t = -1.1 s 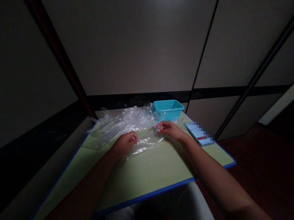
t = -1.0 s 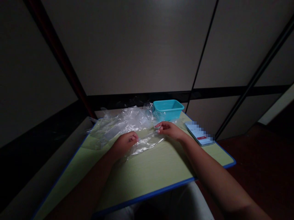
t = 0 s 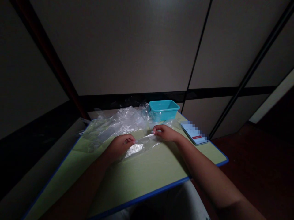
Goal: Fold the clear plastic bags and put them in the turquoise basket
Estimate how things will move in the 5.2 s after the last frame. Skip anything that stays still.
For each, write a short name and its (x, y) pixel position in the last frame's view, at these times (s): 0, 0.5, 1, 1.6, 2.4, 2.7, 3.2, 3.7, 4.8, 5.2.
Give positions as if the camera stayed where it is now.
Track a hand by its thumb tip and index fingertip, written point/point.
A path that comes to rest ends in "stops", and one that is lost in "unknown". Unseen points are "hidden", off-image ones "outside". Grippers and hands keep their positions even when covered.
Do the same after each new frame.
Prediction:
clear plastic bag: (145, 142) (145, 142) (146, 143) (147, 143) (149, 140) stops
left hand: (136, 142)/(135, 144) (136, 141)/(134, 144) (134, 144)/(135, 142) (135, 148)/(136, 145) (140, 147)/(147, 139) (141, 150)/(149, 145) (142, 152)/(149, 145) (143, 153)/(146, 150) (144, 154)/(148, 141) (144, 154)/(148, 143)
right hand: (152, 133)/(154, 136) (154, 126)/(155, 133) (156, 135)/(157, 136) (158, 137)/(158, 137) (158, 135)/(159, 136) (158, 135)/(159, 135) (149, 129)/(148, 135) (149, 128)/(146, 143) (152, 126)/(152, 128) (146, 141)/(143, 132)

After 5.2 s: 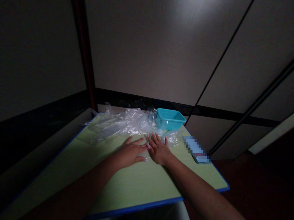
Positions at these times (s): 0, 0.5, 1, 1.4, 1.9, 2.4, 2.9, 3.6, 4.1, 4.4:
left hand: (145, 160)/(150, 149) (145, 157)/(151, 148) (146, 154)/(150, 149) (133, 134)/(127, 142) (124, 161)/(124, 156) (125, 159)/(126, 157) (117, 160)/(117, 155) (135, 155)/(131, 149) (123, 155)/(119, 153) (132, 151)/(129, 147)
right hand: (148, 147)/(147, 136) (152, 148)/(154, 136) (147, 152)/(147, 140) (147, 152)/(147, 139) unknown

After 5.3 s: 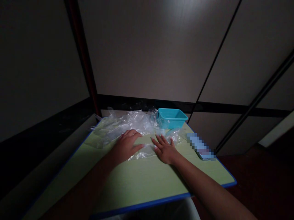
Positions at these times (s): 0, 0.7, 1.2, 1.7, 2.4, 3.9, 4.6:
left hand: (143, 146)/(142, 139) (164, 172)/(155, 151) (160, 164)/(153, 148) (139, 148)/(132, 145) (142, 143)/(136, 147) (158, 165)/(152, 147) (157, 162)/(157, 146)

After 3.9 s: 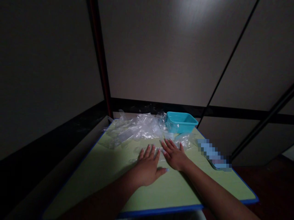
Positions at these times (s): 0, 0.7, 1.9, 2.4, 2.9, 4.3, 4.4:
left hand: (167, 170)/(160, 150) (166, 167)/(166, 150) (142, 144)/(138, 149) (145, 151)/(143, 152) (142, 145)/(138, 146) (145, 144)/(139, 146) (146, 142)/(140, 148)

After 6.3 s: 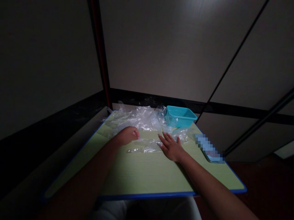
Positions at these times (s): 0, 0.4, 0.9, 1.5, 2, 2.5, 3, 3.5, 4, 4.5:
left hand: (140, 139)/(138, 138) (136, 141)/(135, 139) (139, 137)/(138, 139) (142, 142)/(141, 137) (139, 140)/(138, 136) (130, 135)/(130, 132) (126, 119)/(121, 113) (136, 144)/(133, 142) (140, 137)/(138, 136) (144, 139)/(143, 137)

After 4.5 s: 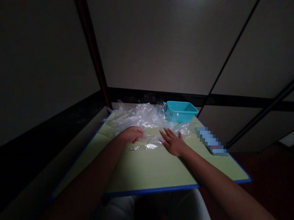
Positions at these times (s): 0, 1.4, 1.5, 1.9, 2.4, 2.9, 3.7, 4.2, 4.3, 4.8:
left hand: (145, 136)/(145, 134) (145, 138)/(142, 140) (145, 137)/(141, 139) (139, 136)/(136, 138) (135, 132)/(132, 135) (106, 110)/(111, 110) (170, 156)/(167, 138) (165, 154)/(159, 138) (163, 152)/(155, 136) (146, 146)/(135, 135)

